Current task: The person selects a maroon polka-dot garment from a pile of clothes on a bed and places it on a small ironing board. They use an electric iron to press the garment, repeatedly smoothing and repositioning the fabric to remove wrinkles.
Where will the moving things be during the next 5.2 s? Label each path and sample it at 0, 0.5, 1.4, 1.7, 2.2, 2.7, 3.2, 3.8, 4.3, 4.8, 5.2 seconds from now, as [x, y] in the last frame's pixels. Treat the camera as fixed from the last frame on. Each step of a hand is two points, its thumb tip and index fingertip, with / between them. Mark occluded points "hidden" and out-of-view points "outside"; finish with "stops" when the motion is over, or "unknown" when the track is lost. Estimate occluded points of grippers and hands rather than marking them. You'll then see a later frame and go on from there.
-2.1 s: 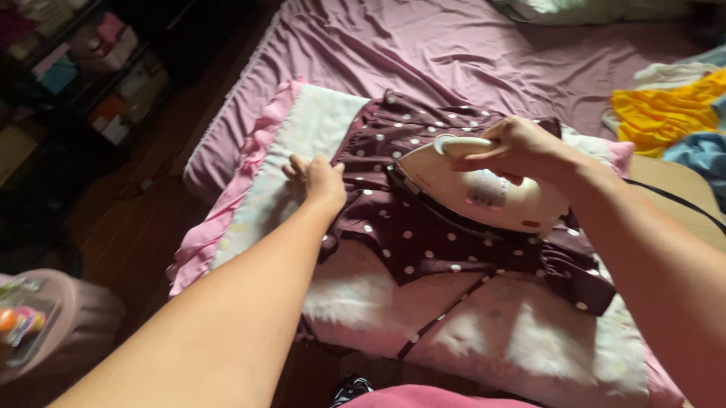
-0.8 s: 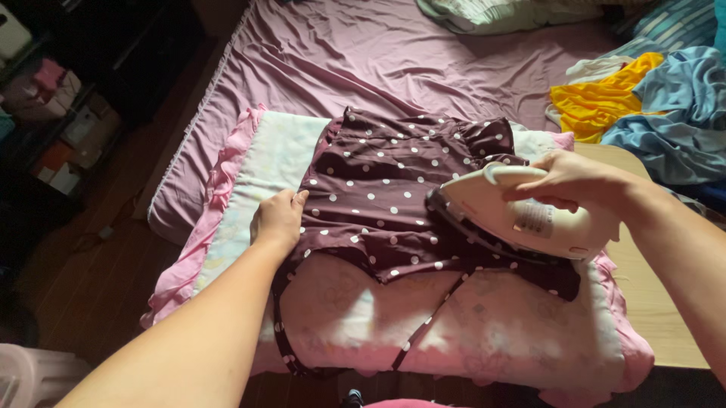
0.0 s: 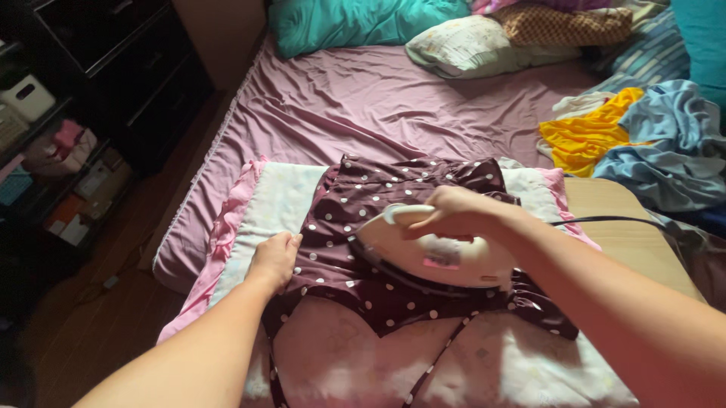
white electric iron: [436, 252] [522, 243] [437, 222] [472, 210] [424, 209] [505, 211] [480, 208] [444, 208] [538, 246] [448, 225] [443, 216]
left hand: [298, 233]/[291, 247] [301, 228]/[292, 236] [334, 195]/[324, 201] [336, 186]/[323, 206] [332, 198]/[324, 205] [331, 200]/[323, 205] [327, 198]/[323, 205] [325, 199]/[320, 205] [327, 197]/[323, 204] [325, 190]/[319, 201] [331, 204]/[317, 208]
right hand: [408, 235]/[436, 237] [502, 223]/[510, 228] [409, 203]/[439, 207] [445, 185]/[471, 192] [399, 191]/[420, 192] [481, 181]/[513, 195] [458, 194]/[473, 197] [414, 187]/[445, 194] [517, 222]/[534, 231] [422, 214]/[440, 216] [415, 196]/[450, 204]

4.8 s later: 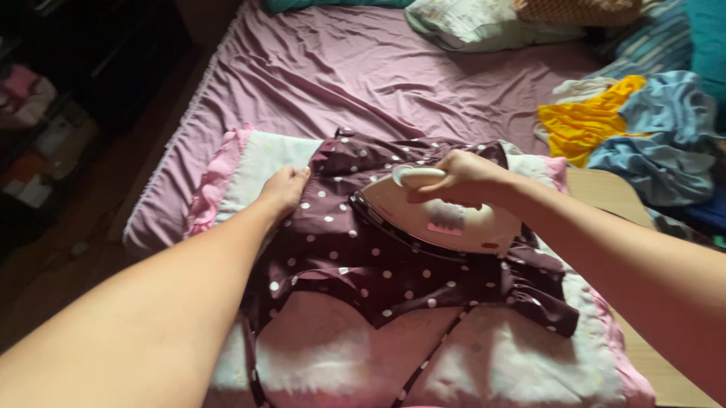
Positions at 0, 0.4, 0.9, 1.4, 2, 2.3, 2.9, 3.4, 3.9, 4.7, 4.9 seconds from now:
white electric iron: [440, 212] [435, 202] [526, 233] [515, 202] [508, 196] [515, 212] [516, 209] [471, 201] [384, 187] [455, 191] [426, 191]
maroon polka-dot garment: [395, 240] [394, 232] [400, 219] [395, 221] [394, 218] [394, 219] [390, 217] [388, 220] [390, 239] [394, 227] [397, 237]
left hand: [308, 168]/[301, 179] [314, 183]/[298, 186] [328, 191]/[294, 182] [314, 188]/[303, 194] [312, 187]/[303, 194] [312, 187]/[304, 194] [308, 185]/[296, 192] [313, 185]/[297, 198] [305, 195]/[298, 201] [300, 189]/[295, 195] [299, 192]/[300, 196]
right hand: [414, 200]/[432, 201] [406, 179]/[444, 189] [509, 187]/[541, 214] [496, 160]/[513, 174] [489, 153]/[514, 173] [497, 167]/[516, 181] [497, 169]/[520, 184] [448, 182]/[471, 189] [352, 173]/[385, 174] [430, 173]/[463, 179] [397, 177]/[420, 181]

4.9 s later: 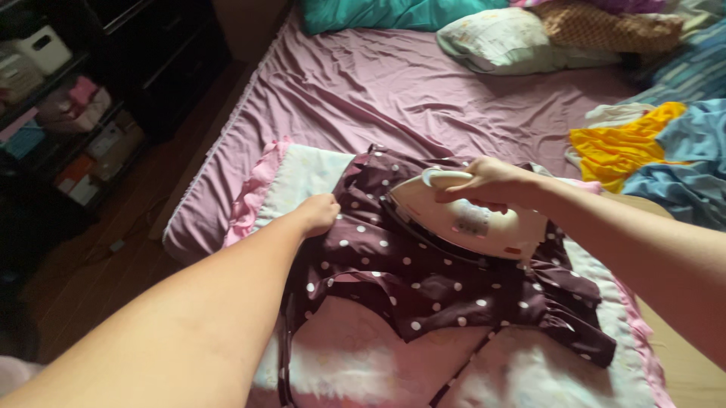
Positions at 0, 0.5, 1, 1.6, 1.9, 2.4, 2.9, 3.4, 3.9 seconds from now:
white electric iron: [467, 216] [429, 215] [505, 258] [415, 245] [449, 256] [462, 260] [404, 246] [500, 233] [464, 215]
maroon polka-dot garment: [429, 258] [428, 261] [424, 241] [428, 237] [427, 235] [428, 235] [428, 240] [428, 237] [434, 256]
left hand: [335, 206]/[335, 210] [341, 215]/[335, 216] [346, 209]/[332, 207] [324, 222]/[319, 236] [324, 254]/[312, 247] [321, 240]/[308, 247] [308, 247]/[301, 247] [330, 225]/[317, 207] [364, 186]/[343, 185]
right hand: [439, 200]/[462, 205] [401, 195]/[439, 201] [477, 235]/[506, 248] [385, 235]/[408, 232] [418, 234]/[454, 245] [435, 248]/[457, 253] [373, 236]/[401, 237] [472, 205]/[505, 220] [437, 190]/[466, 200]

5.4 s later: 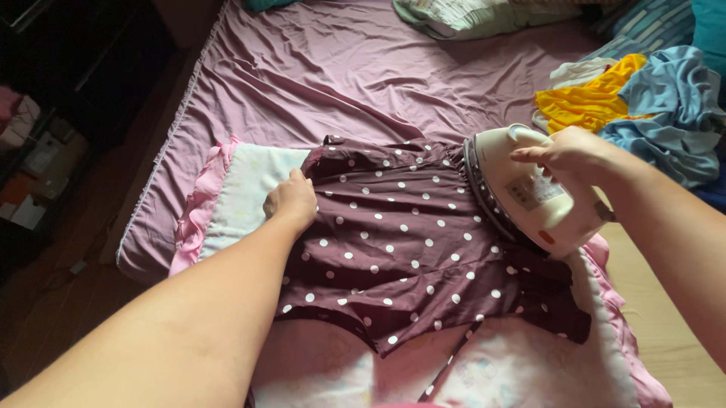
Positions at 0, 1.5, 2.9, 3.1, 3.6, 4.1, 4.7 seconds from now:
white electric iron: [533, 190] [684, 172] [673, 203] [673, 203] [673, 203] [673, 203] [698, 168]
maroon polka-dot garment: [411, 236] [424, 225] [418, 271] [410, 300] [427, 297] [437, 299] [435, 302]
left hand: [309, 180]/[298, 183] [543, 275]/[547, 235] [316, 276]/[316, 253] [304, 293]/[294, 271] [344, 186]/[330, 180] [365, 178]/[342, 160] [530, 247]/[529, 221]
right hand: [520, 157]/[548, 171] [709, 206]/[694, 203] [530, 326]/[521, 309] [535, 312]/[540, 309] [488, 195]/[501, 194] [581, 231]/[601, 232] [679, 186]/[694, 173]

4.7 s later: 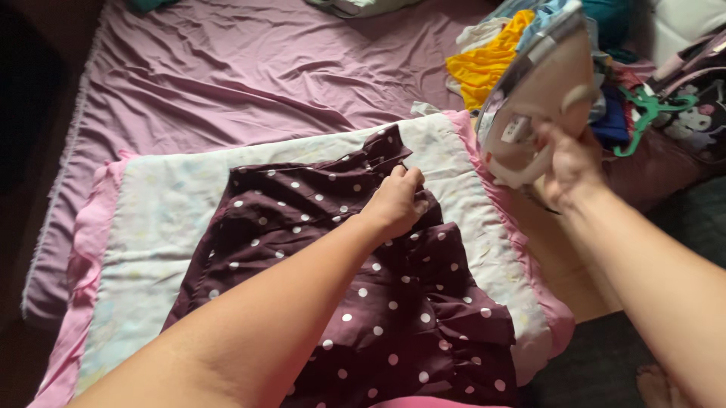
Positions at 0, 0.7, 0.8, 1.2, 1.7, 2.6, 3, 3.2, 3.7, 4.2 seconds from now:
white electric iron: [538, 102] [400, 214] [403, 214] [380, 173] [391, 187] [274, 184] [324, 185] [359, 189] [323, 199] [272, 204]
maroon polka-dot garment: [352, 278] [339, 278] [339, 282] [334, 278] [340, 275] [328, 277] [335, 280] stops
left hand: [427, 205]/[423, 182] [247, 191]/[214, 190] [249, 197]/[213, 188] [248, 185]/[227, 187] [230, 169]/[224, 175] [226, 209]/[217, 215] [224, 207]/[216, 214] [227, 206]/[218, 214] [208, 199]/[212, 209] [211, 230]/[204, 235]
right hand: [539, 123]/[550, 108] [377, 177]/[403, 178] [383, 183]/[408, 187] [363, 148]/[393, 153] [389, 187]/[405, 178] [260, 186]/[286, 173] [309, 177]/[348, 165] [345, 182]/[376, 174] [312, 201]/[331, 185] [255, 194]/[288, 178]

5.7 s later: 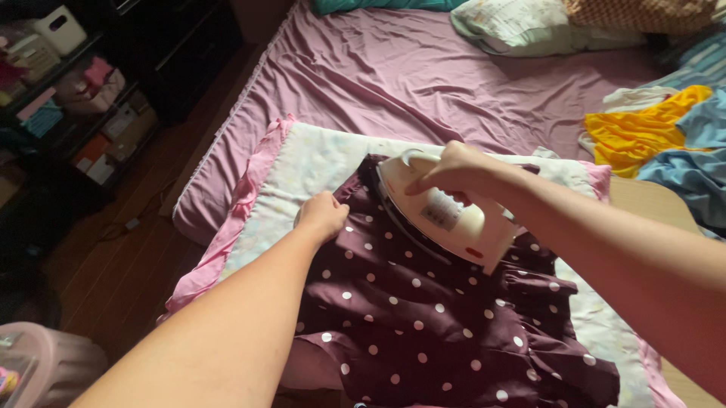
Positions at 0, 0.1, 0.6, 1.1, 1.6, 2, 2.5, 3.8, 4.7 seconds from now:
white electric iron: [445, 209] [465, 220] [480, 235] [438, 215] [539, 262] [529, 224] [574, 271] [488, 246] [447, 235]
maroon polka-dot garment: [442, 289] [437, 290] [442, 287] [444, 292] [441, 287] [435, 281] [433, 279] [427, 279] [428, 282]
left hand: [347, 208]/[340, 214] [347, 208]/[340, 213] [348, 203]/[339, 208] [346, 201]/[336, 200] [343, 201]/[334, 199] [344, 200]/[333, 199] [345, 200]/[336, 200] [342, 211]/[335, 214] [338, 203]/[334, 208]
right hand: [413, 192]/[443, 194] [432, 198]/[456, 200] [449, 225]/[475, 225] [407, 196]/[442, 198] [507, 232]/[544, 247] [502, 190]/[535, 203] [545, 231]/[585, 248] [458, 224]/[496, 230] [419, 223]/[457, 222]

